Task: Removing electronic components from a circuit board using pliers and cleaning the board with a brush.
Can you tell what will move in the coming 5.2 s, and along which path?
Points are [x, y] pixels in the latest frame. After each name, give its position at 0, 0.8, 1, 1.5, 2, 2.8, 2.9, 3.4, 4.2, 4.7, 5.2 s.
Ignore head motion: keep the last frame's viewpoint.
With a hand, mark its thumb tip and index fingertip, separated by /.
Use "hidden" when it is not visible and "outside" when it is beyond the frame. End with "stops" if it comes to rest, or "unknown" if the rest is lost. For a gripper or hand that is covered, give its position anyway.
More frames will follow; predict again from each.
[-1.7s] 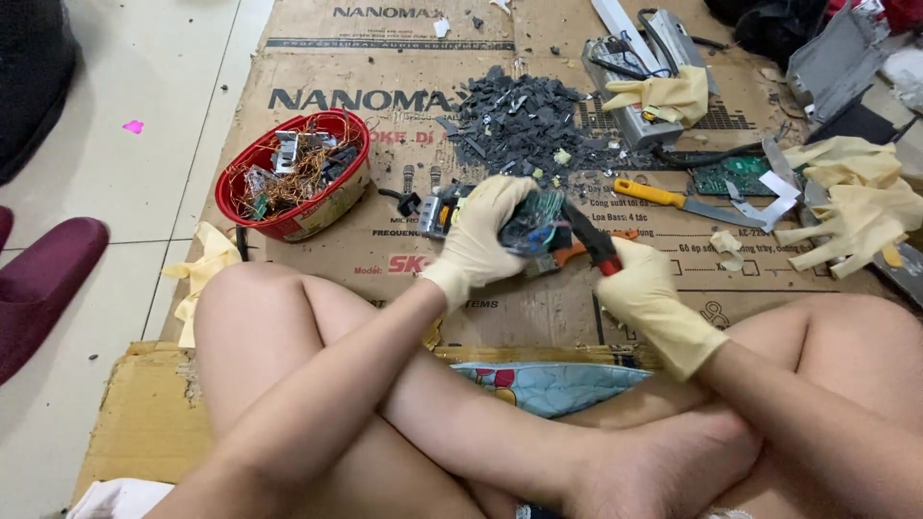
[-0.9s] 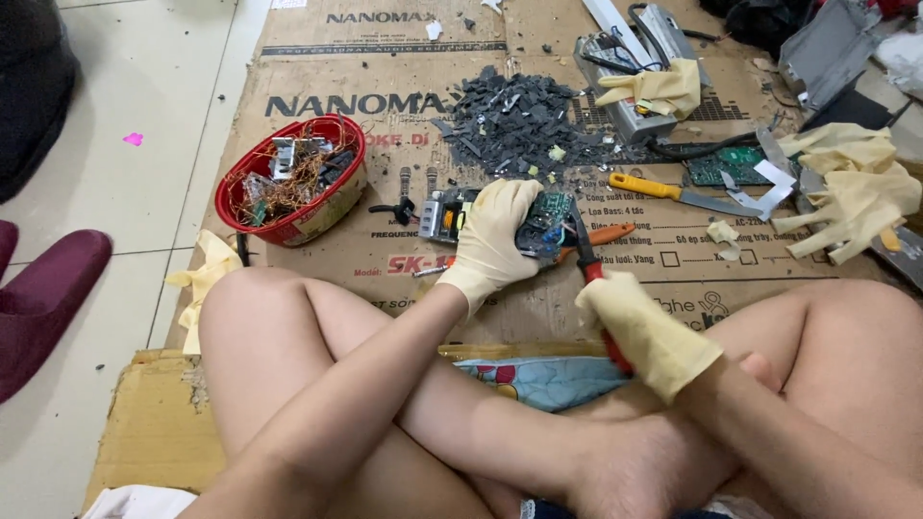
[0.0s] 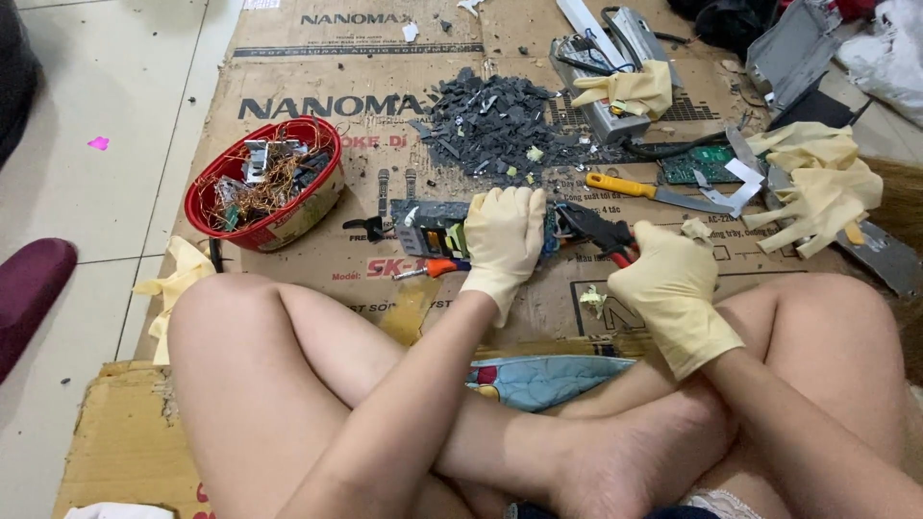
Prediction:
green circuit board with metal heat sink: [473, 231] [466, 225] [464, 222] [473, 219] [481, 246] [486, 244] [480, 242] [429, 190] [399, 198] [404, 186] [429, 182]
red and black pliers: [620, 245] [605, 286] [609, 311] [612, 326] [608, 328] [609, 338] [605, 332] [565, 320] [522, 281] [516, 279] [546, 263]
left hand: [549, 193]/[532, 210] [540, 194]/[531, 212] [530, 188]/[522, 204] [553, 192]/[533, 211] [417, 180]/[428, 183] [440, 214]/[443, 209] [433, 211]/[430, 210] [369, 163]/[355, 185] [354, 184]/[345, 215] [375, 176]/[346, 187] [435, 182]/[375, 179]
right hand: [610, 265]/[632, 259] [589, 317]/[593, 314] [600, 329]/[591, 324] [618, 338]/[631, 345] [619, 383]/[611, 354] [608, 374]/[580, 361] [612, 366]/[599, 355] [565, 361]/[548, 340] [512, 312]/[530, 342] [516, 298]/[524, 306] [547, 291]/[538, 291]

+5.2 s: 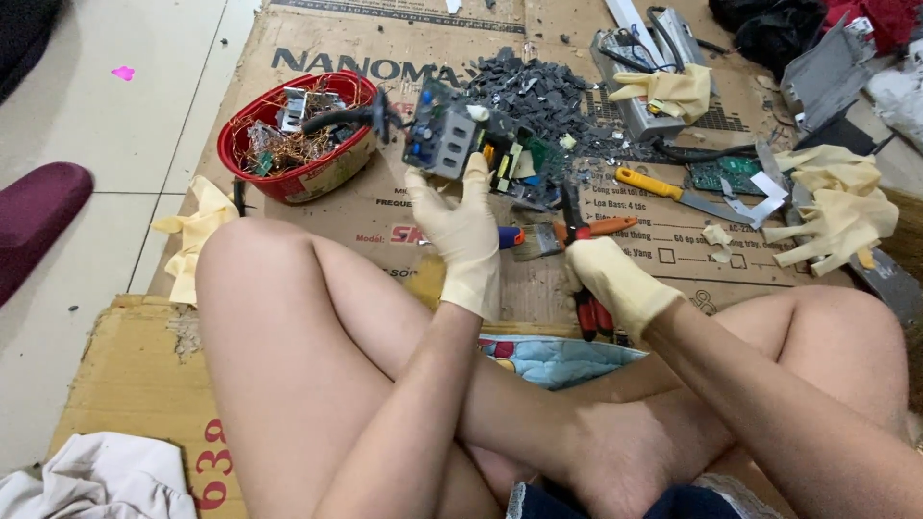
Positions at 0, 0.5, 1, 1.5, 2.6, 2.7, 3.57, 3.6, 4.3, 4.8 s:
green circuit board with metal heat sink: [483, 151] [488, 168] [489, 187] [478, 179] [505, 182] [507, 185] [527, 190] [527, 190] [549, 185] [530, 202]
red and black pliers: [581, 248] [606, 273] [597, 263] [589, 262] [596, 275] [586, 274] [627, 290] [627, 291] [606, 270] [633, 264]
short black cable piece: hidden hidden hidden hidden hidden [526, 229] [585, 249] [585, 249] [647, 199] [640, 199]
left hand: [487, 153]/[426, 143] [429, 162]/[433, 162] [429, 183]/[426, 190] [425, 158]/[408, 182] [438, 165]/[447, 180] [446, 182]/[456, 190] [495, 204]/[464, 160] [510, 211]/[481, 140] [544, 200]/[592, 181] [559, 218]/[583, 193]
right hand: [578, 276]/[570, 274] [613, 323]/[598, 314] [586, 300]/[566, 285] [565, 310]/[563, 305] [598, 318]/[588, 300] [600, 313]/[589, 295] [630, 326]/[617, 312] [634, 327]/[622, 313] [596, 316]/[589, 297] [642, 305]/[619, 275]

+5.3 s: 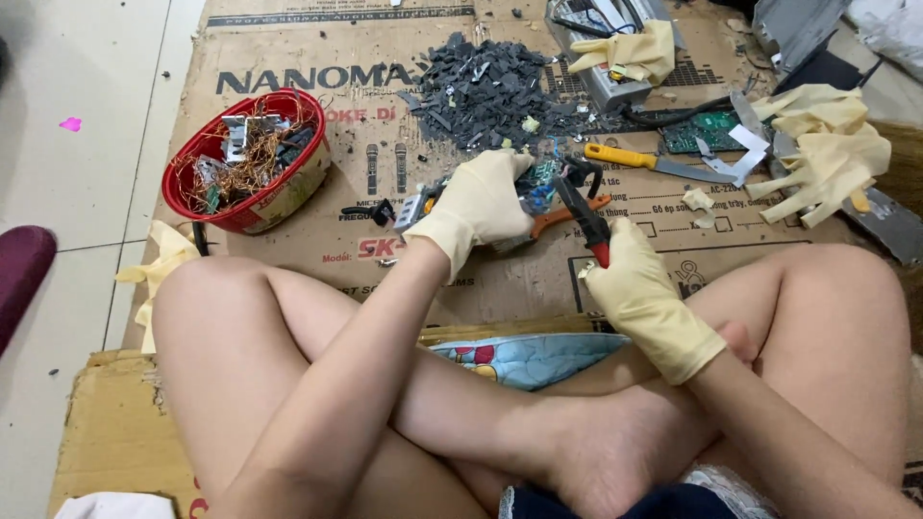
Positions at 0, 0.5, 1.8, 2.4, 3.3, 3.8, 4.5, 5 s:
green circuit board with metal heat sink: [483, 199] [464, 215] [446, 203] [459, 199] [463, 195] [423, 218] [427, 215] [430, 223]
red and black pliers: [594, 236] [610, 231] [512, 303] [551, 299] [599, 277] [575, 285] [551, 239] [571, 227]
left hand: [529, 216]/[535, 178] [517, 230]/[515, 215] [477, 229]/[470, 161] [516, 194]/[485, 161] [543, 196]/[513, 138] [503, 211]/[479, 161] [477, 216]/[463, 187] [475, 227]/[472, 213]
right hand: [596, 270]/[602, 238] [635, 248]/[643, 209] [535, 354]/[526, 322] [554, 311]/[546, 281] [561, 297]/[573, 261] [555, 317]/[563, 301] [569, 269]/[563, 256] [601, 247]/[586, 225]

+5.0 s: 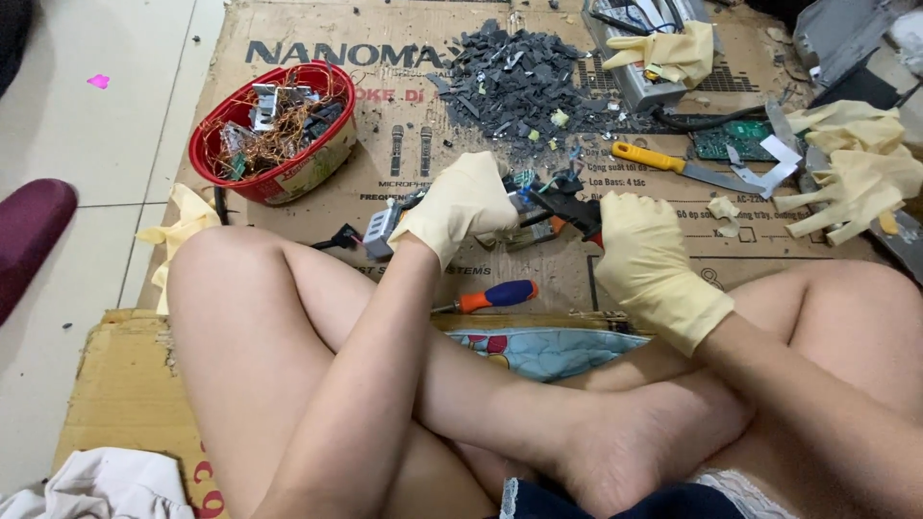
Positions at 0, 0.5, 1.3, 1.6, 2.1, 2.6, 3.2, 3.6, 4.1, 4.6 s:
green circuit board with metal heat sink: [450, 211] [448, 210] [483, 190] [476, 185] [464, 157] [462, 165] [490, 226] stops
red and black pliers: [594, 223] [583, 240] [568, 306] [551, 300] [581, 255] [666, 209] [658, 233] stops
short black cable piece: hidden hidden [532, 262] [540, 237] [552, 196] [674, 154] [666, 177] stops
left hand: [496, 218]/[492, 204] [536, 210]/[491, 176] [541, 222]/[517, 155] [537, 217]/[502, 147] [523, 170]/[458, 114] [515, 173]/[499, 107] [528, 257]/[541, 197] [535, 264]/[549, 196] [533, 256]/[544, 200] [537, 260]/[547, 207]
right hand: [622, 246]/[607, 224] [592, 277]/[590, 273] [616, 330]/[601, 294] [598, 291]/[590, 261] [604, 281]/[602, 249] [678, 238]/[679, 246] [572, 260]/[568, 255] [580, 264]/[579, 261] [580, 263]/[574, 263] [585, 295]/[581, 288]

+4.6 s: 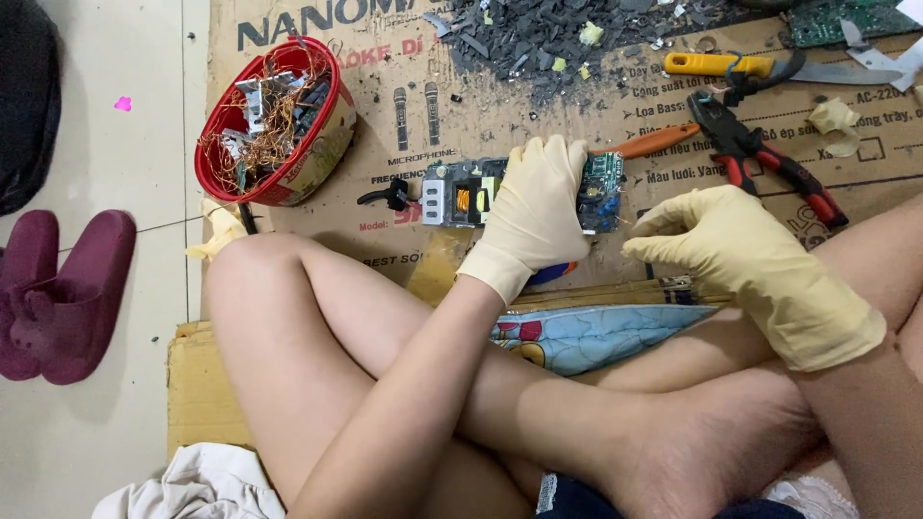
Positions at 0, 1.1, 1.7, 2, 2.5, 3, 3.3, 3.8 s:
green circuit board with metal heat sink: [521, 192] [519, 210] [519, 210] [519, 210] [524, 213] [517, 205] stops
orange and blue screwdriver: [545, 274] [545, 274] [511, 273] [565, 228] [638, 253] [634, 255] [620, 255] [614, 245]
left hand: [580, 220]/[584, 157] [568, 236]/[548, 117] [511, 202]/[509, 187] [389, 160]/[372, 144] [543, 248]/[522, 170] [575, 242]/[544, 168] [575, 243]/[544, 165] [581, 244]/[538, 155]
right hand: [638, 258]/[635, 247] [661, 211]/[663, 207] [515, 286]/[528, 260] [572, 255]/[602, 236] [641, 275]/[655, 268] [634, 272]/[651, 258] [615, 268]/[638, 263] [627, 240]/[655, 245]

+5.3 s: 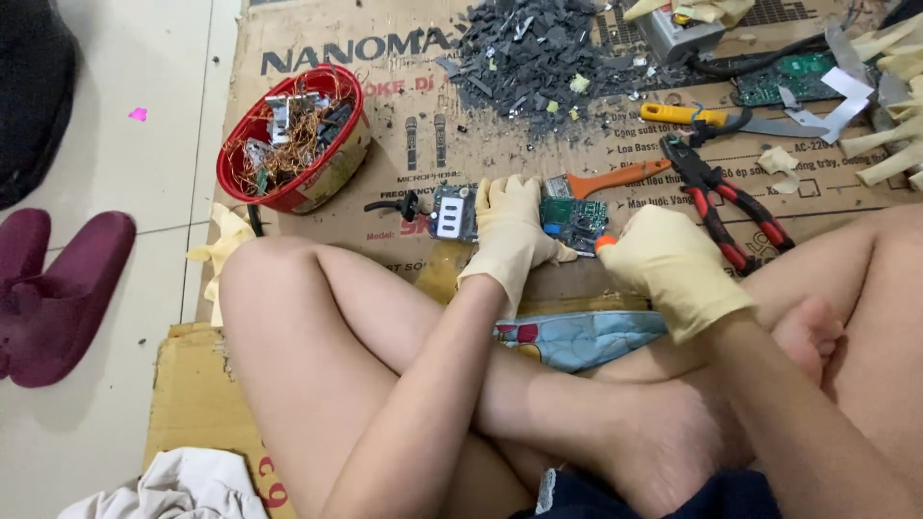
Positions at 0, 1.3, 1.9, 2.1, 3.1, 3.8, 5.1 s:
orange and blue screwdriver: [607, 247] [622, 271] [624, 271] [624, 269] [642, 272] [618, 266] [609, 213]
left hand: [569, 262]/[535, 180] [570, 262]/[538, 181] [572, 262]/[538, 183] [571, 261]/[539, 183] [570, 272]/[544, 202] [563, 268]/[541, 202] [542, 164]/[561, 166]
right hand: [610, 254]/[620, 267] [616, 284]/[625, 273] [613, 285]/[629, 256] [619, 280]/[635, 242] [636, 288]/[642, 260] [614, 281]/[620, 257] [622, 224]/[618, 200]

